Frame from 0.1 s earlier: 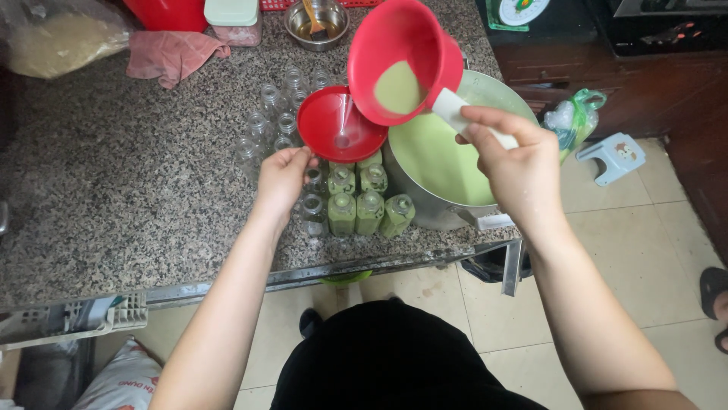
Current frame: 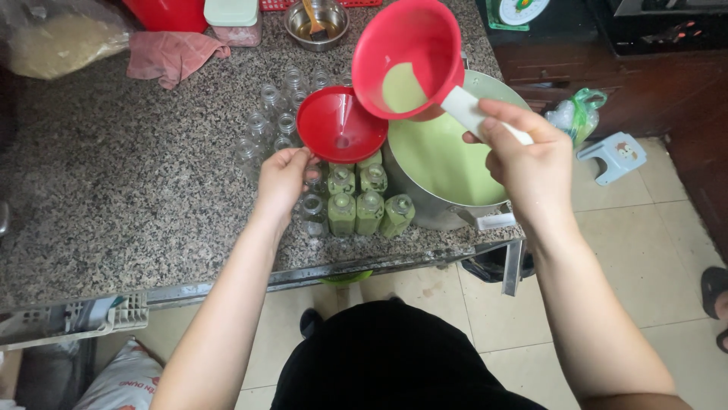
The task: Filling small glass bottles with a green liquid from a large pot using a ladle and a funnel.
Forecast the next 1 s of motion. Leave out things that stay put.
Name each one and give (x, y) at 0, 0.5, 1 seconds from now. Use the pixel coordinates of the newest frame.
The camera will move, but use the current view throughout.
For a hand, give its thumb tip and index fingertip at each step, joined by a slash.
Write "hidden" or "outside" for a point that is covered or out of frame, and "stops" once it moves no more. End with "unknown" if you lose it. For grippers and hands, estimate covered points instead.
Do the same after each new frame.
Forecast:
red ladle with white handle: (411, 61) (464, 75) (484, 88)
red plastic funnel: (340, 125) (331, 116) (324, 116)
left hand: (306, 150)/(314, 156) (294, 145)/(306, 150) (288, 146)/(301, 151)
right hand: (488, 125)/(480, 104) (537, 136)/(529, 119) (549, 146)/(542, 131)

